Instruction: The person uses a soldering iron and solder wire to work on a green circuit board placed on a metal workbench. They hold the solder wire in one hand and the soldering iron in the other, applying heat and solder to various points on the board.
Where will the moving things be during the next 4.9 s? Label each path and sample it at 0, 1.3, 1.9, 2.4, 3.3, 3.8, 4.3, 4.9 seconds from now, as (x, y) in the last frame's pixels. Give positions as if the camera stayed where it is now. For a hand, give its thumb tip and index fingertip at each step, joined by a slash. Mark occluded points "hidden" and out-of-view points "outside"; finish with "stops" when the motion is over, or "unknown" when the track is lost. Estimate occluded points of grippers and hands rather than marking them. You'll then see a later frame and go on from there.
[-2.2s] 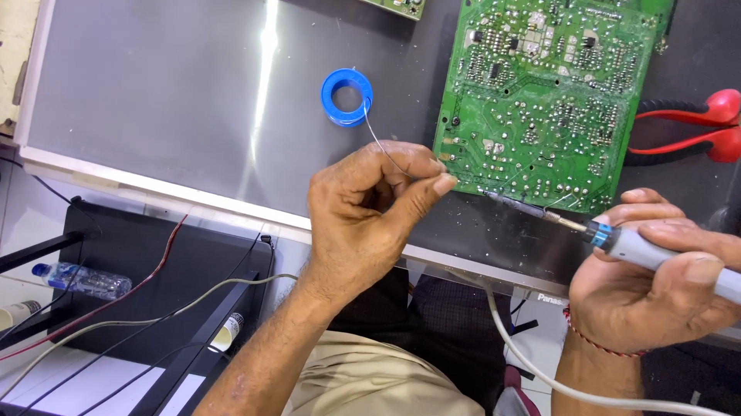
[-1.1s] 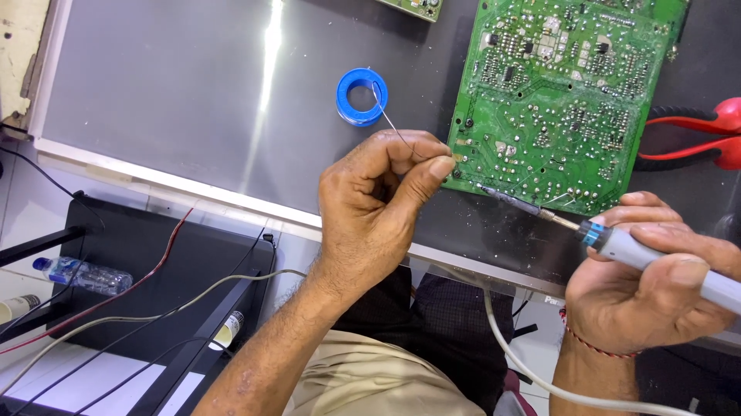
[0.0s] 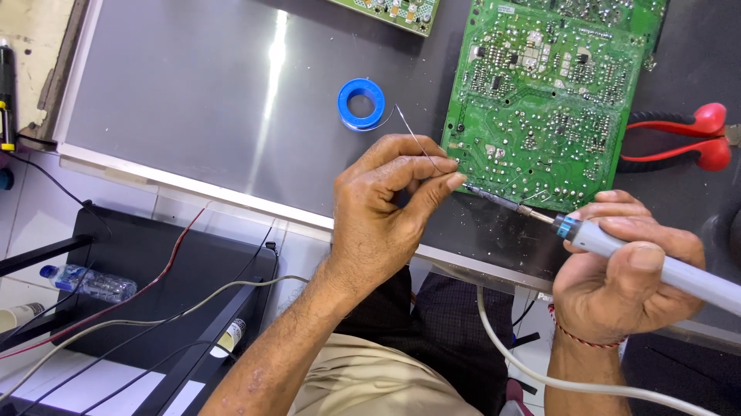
grey-blue soldering iron: (594, 238) (603, 244) (603, 243) (603, 242) (600, 243) (602, 243) (622, 239) (628, 203)
solder wire: (425, 153) (417, 161) (419, 160) (422, 159) (422, 159) (422, 159) (417, 148) (412, 132)
left hand: (462, 176)/(456, 171) (451, 179)/(449, 167) (454, 183)/(449, 172) (463, 182)/(461, 171) (462, 178)/(460, 170) (461, 177)/(459, 169) (463, 170)/(461, 159) (450, 152)/(450, 147)
right hand: (643, 248)/(620, 236) (653, 254)/(632, 244) (653, 253)/(637, 245) (653, 250)/(634, 244) (651, 254)/(630, 244) (650, 257)/(632, 244) (683, 255)/(657, 237) (692, 206)/(656, 200)

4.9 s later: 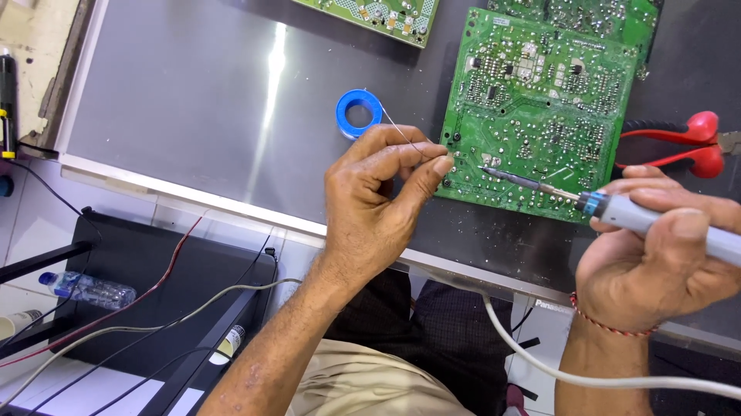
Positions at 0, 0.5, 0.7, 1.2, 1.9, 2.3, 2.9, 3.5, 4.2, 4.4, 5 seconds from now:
grey-blue soldering iron: (623, 211) (619, 184) (610, 186) (676, 183) (715, 102) (698, 103) (718, 78) (676, 113) (688, 112) (689, 108) (647, 113)
solder wire: (410, 141) (429, 118) (433, 122) (418, 111) (430, 50) (468, 25) (461, 44) (487, 17) (469, 34) (459, 27) (462, 25)
left hand: (447, 161)/(448, 156) (462, 136)/(461, 127) (468, 140)/(467, 129) (452, 129)/(453, 131) (474, 68)/(473, 58) (513, 50)/(511, 45) (502, 63)/(500, 61) (534, 39)/(525, 43) (511, 57)/(507, 57) (502, 49)/(501, 48) (497, 53)/(495, 61)
right hand: (686, 215)/(651, 208) (680, 176)/(654, 183) (662, 180)/(638, 181) outside/(695, 180) outside/(726, 87) outside/(720, 97) outside/(720, 76) outside/(713, 97) outside/(709, 114) outside/(711, 107) (707, 97)/(675, 106)

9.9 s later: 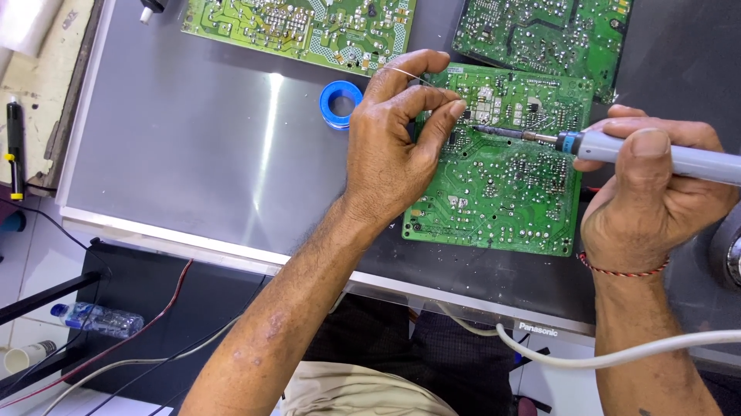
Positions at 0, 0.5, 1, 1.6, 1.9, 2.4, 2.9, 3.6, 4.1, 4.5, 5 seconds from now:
grey-blue soldering iron: (599, 146) (599, 147) (598, 146) (618, 148) (614, 148) (611, 149) (608, 147) (608, 147) (607, 147) (608, 148) (625, 150)
solder wire: (421, 80) (422, 79) (422, 79) (432, 91) stops
left hand: (459, 103)/(459, 105) (459, 105)/(459, 107) (459, 103)/(461, 106) (470, 111)/(473, 107) stops
right hand: (645, 137)/(629, 135) (648, 139)/(629, 135) (648, 136)/(630, 138) (674, 133)/(643, 137) (667, 135)/(647, 142) (667, 135)/(643, 140) (662, 136)/(642, 138) (664, 136)/(640, 136) (661, 134)/(639, 136) (663, 134)/(641, 140) (686, 134)/(654, 143)

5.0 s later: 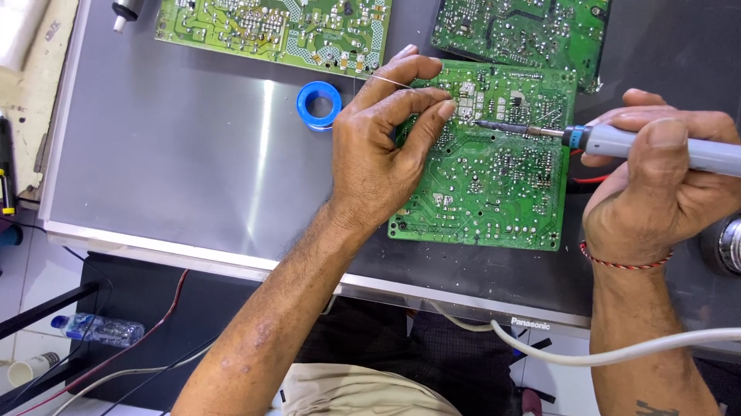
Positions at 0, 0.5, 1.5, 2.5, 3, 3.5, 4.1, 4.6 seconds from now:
grey-blue soldering iron: (606, 141) (600, 139) (590, 141) (597, 145) (593, 141) (648, 120) (656, 138) (656, 120)
solder wire: (410, 88) (407, 85) (410, 87) (385, 69) (378, 62) (381, 69) (401, 65) (396, 73)
left hand: (445, 106)/(449, 98) (444, 105)/(448, 99) (447, 109)/(450, 104) (424, 89)/(421, 103) (412, 82)/(416, 89) (420, 89)/(423, 94) (438, 89)/(440, 92) (439, 95)/(443, 93)
right hand: (664, 122)/(635, 133) (653, 120)/(628, 127) (640, 124)/(624, 131) (653, 127)/(626, 136) (646, 122)/(616, 133) (718, 109)/(683, 117) (697, 122)/(666, 119) (725, 101)/(670, 99)

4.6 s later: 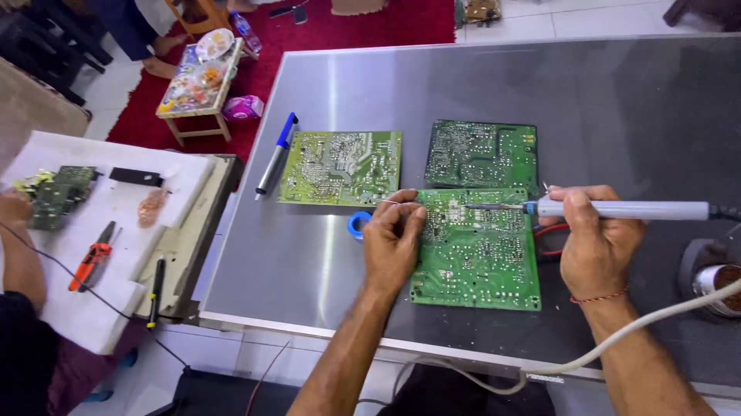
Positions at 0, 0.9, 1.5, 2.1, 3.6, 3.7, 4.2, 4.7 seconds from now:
grey-blue soldering iron: (551, 208) (557, 200) (547, 197) (574, 204) (568, 214) (566, 215) (566, 232) (558, 239)
solder wire: (397, 203) (413, 211) (404, 202) (386, 201) (394, 201) (396, 201) (396, 222) (403, 251)
left hand: (422, 211)/(426, 209) (438, 218)/(436, 217) (428, 207)/(429, 207) (406, 202)/(408, 203) (407, 202)/(409, 194) (408, 202)/(411, 196) (416, 228)/(417, 227) (436, 255)/(425, 253)
right hand: (577, 193)/(557, 196) (577, 185)/(562, 192) (570, 182)/(549, 185) (603, 182)/(579, 194) (588, 192)/(572, 207) (586, 191)/(571, 207) (581, 207)/(573, 218) (569, 210)/(560, 224)

